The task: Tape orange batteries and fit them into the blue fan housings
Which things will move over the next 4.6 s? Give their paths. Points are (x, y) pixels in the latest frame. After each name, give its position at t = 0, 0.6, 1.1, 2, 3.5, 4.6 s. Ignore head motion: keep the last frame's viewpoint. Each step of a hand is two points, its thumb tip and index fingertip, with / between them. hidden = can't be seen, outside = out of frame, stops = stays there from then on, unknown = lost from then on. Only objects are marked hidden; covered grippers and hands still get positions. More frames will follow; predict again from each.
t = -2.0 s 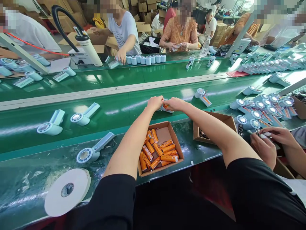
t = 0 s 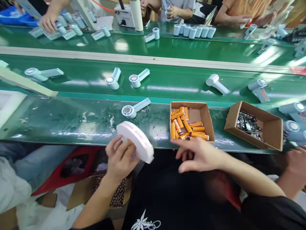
white tape roll: (135, 141) (158, 126) (158, 129) (135, 139) (118, 134) (120, 136)
blue fan housing: (134, 109) (134, 109) (134, 109) (134, 109) (182, 92) (231, 89)
orange battery: hidden hidden (180, 124) (286, 110) (187, 91) hidden
left hand: (135, 150)/(136, 145) (159, 137)/(160, 129) (151, 140)/(163, 134) (142, 151)/(141, 140) (179, 87)/(179, 88) (125, 150)/(127, 137)
right hand: (177, 161)/(169, 145) (179, 117)/(175, 113) (180, 131)/(178, 122) (272, 113)/(281, 108) (186, 91)/(186, 89) (194, 99)/(191, 94)

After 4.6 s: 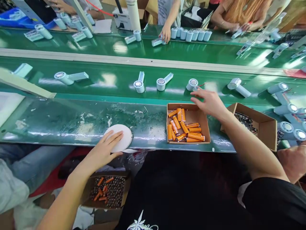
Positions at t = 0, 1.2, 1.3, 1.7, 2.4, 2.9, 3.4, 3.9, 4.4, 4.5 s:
white tape roll: (119, 137) (151, 135) (155, 138) (159, 137) (165, 137) (166, 139) (168, 134) (153, 140) (129, 128) (129, 128)
blue fan housing: (164, 82) (164, 82) (164, 82) (164, 82) (164, 82) (164, 82) (164, 82) (164, 82) (164, 82) (200, 80)
orange battery: hidden hidden hidden (207, 119) (218, 118) stops
orange battery: hidden hidden hidden hidden (209, 129) (188, 136) (195, 131) (264, 121) (251, 130) (257, 136)
left hand: (123, 151)/(125, 138) (149, 146)/(152, 139) (151, 147)/(157, 141) (153, 147)/(160, 141) (158, 146)/(166, 140) (158, 147)/(167, 141) (163, 145)/(174, 139) (152, 153)/(155, 144) (192, 91)/(189, 83) (197, 87)/(191, 82)
right hand: (191, 101)/(188, 97) (194, 136)/(190, 132) (194, 130)/(188, 124) (209, 124)/(205, 115) (209, 126)/(200, 119) (187, 138)/(181, 132) (191, 131)/(187, 126) (258, 124)/(258, 114) (249, 134)/(262, 127) (257, 138)/(268, 131)

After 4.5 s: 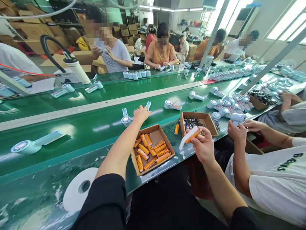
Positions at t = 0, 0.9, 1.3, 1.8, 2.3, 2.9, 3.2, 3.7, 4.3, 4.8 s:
white tape roll: (81, 188) (81, 188) (81, 188) (81, 188) (81, 188) (85, 192) (92, 190) (118, 175) (122, 175) (131, 166)
blue fan housing: (147, 109) (150, 115) (151, 115) (154, 115) (160, 108) (162, 110) (162, 110) hidden hidden hidden
blue fan housing: (126, 118) (126, 118) (126, 118) (126, 118) (129, 117) (115, 145) stops
orange battery: (176, 129) (176, 129) (176, 129) (176, 129) (176, 129) (163, 124) (149, 151) (146, 161) (149, 164) (155, 155)
orange battery: (192, 135) (157, 113) (157, 114) (162, 112) (166, 110) (167, 112) (167, 112) hidden hidden hidden
left hand: (151, 112)/(147, 109) (152, 115)/(152, 115) (152, 111)/(152, 112) (156, 110)/(155, 111) (135, 125)/(133, 122) (90, 205)/(91, 189) (100, 205)/(96, 190) (122, 190)/(125, 177) (125, 185)/(127, 176) (137, 178)/(138, 168)
right hand: (192, 138)/(198, 128) (158, 115)/(155, 111) (158, 117)/(155, 114) (158, 119)/(157, 117) (168, 115)/(165, 111) (163, 124)/(160, 124) (148, 156)/(147, 146) (146, 171)/(146, 154) (152, 194)/(145, 175) (153, 168)/(152, 156)

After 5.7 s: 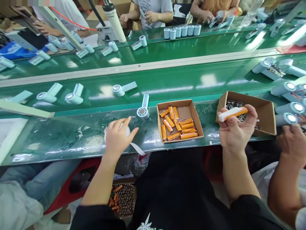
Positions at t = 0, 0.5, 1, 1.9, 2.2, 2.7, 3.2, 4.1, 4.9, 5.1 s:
white tape roll: (117, 133) (118, 130) (118, 130) (118, 130) (118, 130) (112, 134) (127, 127) (152, 134) (152, 136) (152, 137)
blue fan housing: (143, 109) (162, 90) (166, 90) (166, 89) (174, 84) (187, 91) stops
orange battery: (233, 114) (210, 64) (171, 79) (170, 90) (174, 91) (194, 92) stops
left hand: (137, 127)/(131, 117) (156, 96)/(157, 96) (162, 94)/(163, 94) (170, 85)/(171, 85) (154, 109)/(154, 104) (123, 146)/(119, 134) (140, 142)/(133, 131) (153, 146)/(152, 135) (152, 147)/(157, 138) (150, 148)/(159, 140)
right hand: (231, 115)/(250, 105) (205, 79)/(216, 55) (171, 86)/(168, 80) (170, 96)/(169, 92) (182, 89)/(178, 87) (162, 138)/(159, 132) (171, 153)/(166, 152) (177, 127)/(174, 129) (171, 137)/(170, 126) (171, 143)/(169, 128)

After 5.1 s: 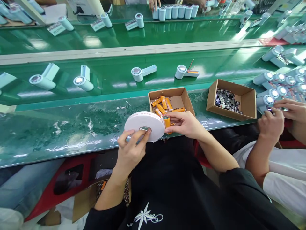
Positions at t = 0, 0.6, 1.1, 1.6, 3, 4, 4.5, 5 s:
white tape roll: (144, 127) (143, 133) (114, 126) stops
blue fan housing: (142, 73) (142, 73) (152, 66) (156, 72) (154, 67) (147, 66) (154, 64) (168, 66)
bunch of blue fan housings: (64, 79) (64, 79) (64, 79) (64, 79) (66, 67) (36, 78) (63, 80) (77, 107)
orange battery: (167, 123) (235, 72) (222, 98) (187, 59) hidden hidden hidden hidden
left hand: (142, 139)/(152, 129) (149, 143)/(147, 134) (152, 76)/(151, 75) (154, 79)/(155, 78) (96, 81)/(87, 74) (58, 86)/(54, 83) (83, 94)/(83, 93) (96, 118)/(97, 117)
right hand: (165, 131)/(162, 116) (224, 80)/(224, 71) (220, 101)/(227, 99) (182, 72)/(186, 64) (166, 79)/(164, 78) (172, 79)/(170, 81) (176, 78)/(175, 77) (178, 77)/(177, 74)

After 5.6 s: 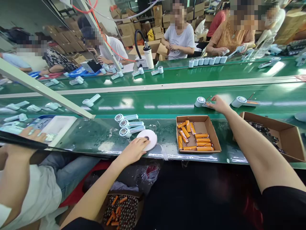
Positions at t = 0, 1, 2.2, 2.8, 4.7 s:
white tape roll: (147, 139) (160, 138) (158, 134) (179, 140) hidden
orange battery: hidden hidden (203, 131) (223, 148) (230, 216)
left hand: (144, 152)/(150, 143) (162, 151)/(160, 142) (159, 146)/(158, 137) (220, 161)/(220, 146) (237, 218)/(229, 219)
right hand: (207, 104)/(211, 99) (196, 138)/(194, 136) (231, 127)/(234, 123) (286, 157)/(276, 145) unknown

